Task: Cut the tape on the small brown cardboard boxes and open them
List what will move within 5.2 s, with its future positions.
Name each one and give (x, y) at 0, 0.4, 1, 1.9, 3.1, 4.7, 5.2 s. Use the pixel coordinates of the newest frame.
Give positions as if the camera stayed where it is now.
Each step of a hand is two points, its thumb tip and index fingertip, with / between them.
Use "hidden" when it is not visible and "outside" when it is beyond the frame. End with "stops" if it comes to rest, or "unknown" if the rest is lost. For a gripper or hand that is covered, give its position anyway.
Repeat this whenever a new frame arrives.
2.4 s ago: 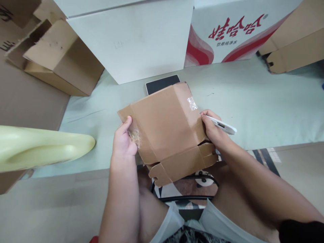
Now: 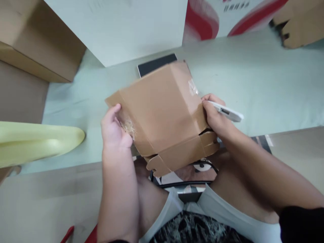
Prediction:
white utility knife: (225, 111) (227, 111) (230, 112) (244, 101) (222, 118) hidden (136, 30)
flattened brown cardboard box: (162, 116) (165, 118) (156, 105) (161, 85) (157, 54) outside outside
right hand: (201, 102)/(203, 107) (202, 101)/(202, 106) (198, 107)/(200, 109) (210, 91)/(211, 91) (189, 109)/(188, 105) unknown

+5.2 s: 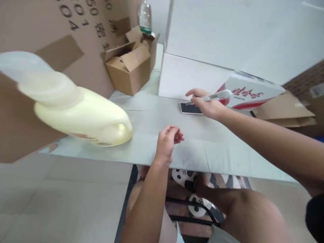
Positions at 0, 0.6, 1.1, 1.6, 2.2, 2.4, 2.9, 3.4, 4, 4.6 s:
white utility knife: (215, 97) (139, 70) (268, 151) (269, 163) (247, 149) (272, 147) (284, 159) (292, 157) (267, 160) (274, 161)
small brown cardboard box: (129, 69) (141, 77) (197, 130) (199, 137) (178, 126) (202, 121) (204, 145) (212, 150) stops
left hand: (179, 128)/(179, 132) (152, 125)/(153, 129) (150, 122)/(150, 112) (191, 124)/(183, 116) (169, 116)/(168, 112) (170, 114)/(175, 119) (200, 134)/(194, 128) (222, 141)/(220, 131) stops
right hand: (190, 98)/(186, 97) (145, 81)/(143, 76) (228, 131)/(223, 119) (237, 142)/(244, 140) (231, 137)/(228, 134) (254, 144)/(261, 128) (252, 148)/(248, 140) (251, 139)/(245, 139) (236, 138)/(231, 139) (241, 141)/(235, 143)

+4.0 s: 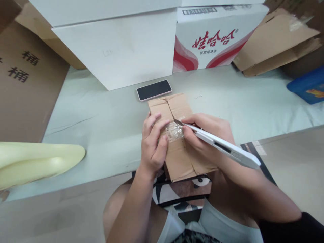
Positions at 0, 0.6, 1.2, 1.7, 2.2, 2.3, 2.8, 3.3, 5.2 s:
white utility knife: (223, 146) (230, 146) (241, 150) (251, 147) (218, 119) (213, 119) (213, 117) (215, 114) (233, 112)
small brown cardboard box: (178, 138) (179, 138) (180, 138) (181, 139) (159, 114) (161, 114) (155, 117) (161, 116) (161, 131)
right hand: (184, 126)/(180, 128) (189, 128)/(184, 132) (194, 131)/(187, 138) (202, 134)/(198, 144) (198, 105)/(196, 104) (195, 107)/(196, 105) (194, 108)/(195, 114) (201, 106)/(203, 110) (207, 106)/(212, 107)

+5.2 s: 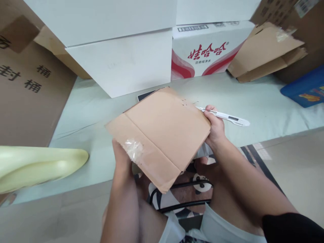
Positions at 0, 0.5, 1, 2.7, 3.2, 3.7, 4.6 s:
white utility knife: (226, 117) (220, 119) (205, 125) (222, 117) (227, 119) (232, 120) (249, 125)
small brown cardboard box: (159, 135) (154, 134) (154, 135) (146, 131) (150, 131) (155, 129) (177, 114)
right hand: (202, 112)/(207, 112) (195, 116)/(198, 115) (191, 117)/(191, 118) (193, 111)/(194, 118) (199, 109)/(197, 115) (202, 110)/(202, 114) (216, 115)/(215, 113)

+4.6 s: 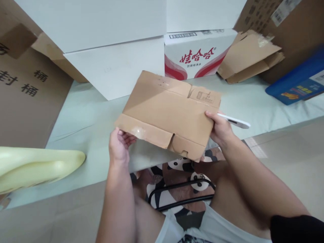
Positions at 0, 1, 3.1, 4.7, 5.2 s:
white utility knife: (234, 121) outside (46, 55) (223, 131) (220, 134)
small brown cardboard box: (170, 113) (291, 48) hidden (243, 60) (243, 60)
small brown cardboard box: (57, 57) (57, 57) (41, 75) (162, 111) (157, 112)
left hand: (118, 126)/(128, 130) (130, 125)/(137, 127) (93, 142)/(99, 151) (108, 122)/(119, 119) (105, 122)/(118, 127)
right hand: (204, 113)/(205, 111) (322, 69)/outside (41, 58)/(51, 71) (200, 141)/(181, 133) (202, 137)/(184, 126)

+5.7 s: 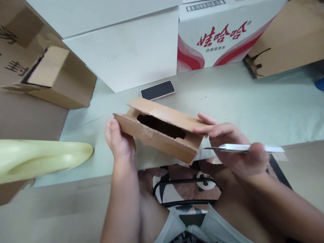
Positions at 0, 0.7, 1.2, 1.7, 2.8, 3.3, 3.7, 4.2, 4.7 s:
white utility knife: (246, 148) (234, 144) (232, 145) (231, 145) (208, 134) (225, 127) (209, 121) (205, 114) (183, 129)
small brown cardboard box: (159, 130) (166, 127) (162, 129) (163, 129) (131, 140) (157, 113) (171, 124) (173, 124) (165, 126)
left hand: (112, 116)/(120, 126) (148, 130)/(150, 117) (145, 133)/(149, 121) (145, 132)/(150, 120) unknown
right hand: (260, 147)/(208, 141) (229, 143)/(194, 142) (224, 143)/(192, 142) (222, 144)/(195, 133) (177, 132)/(178, 120) (189, 123)/(181, 92) (184, 114)/(182, 98) (182, 108)/(183, 111) (173, 115)/(173, 103)

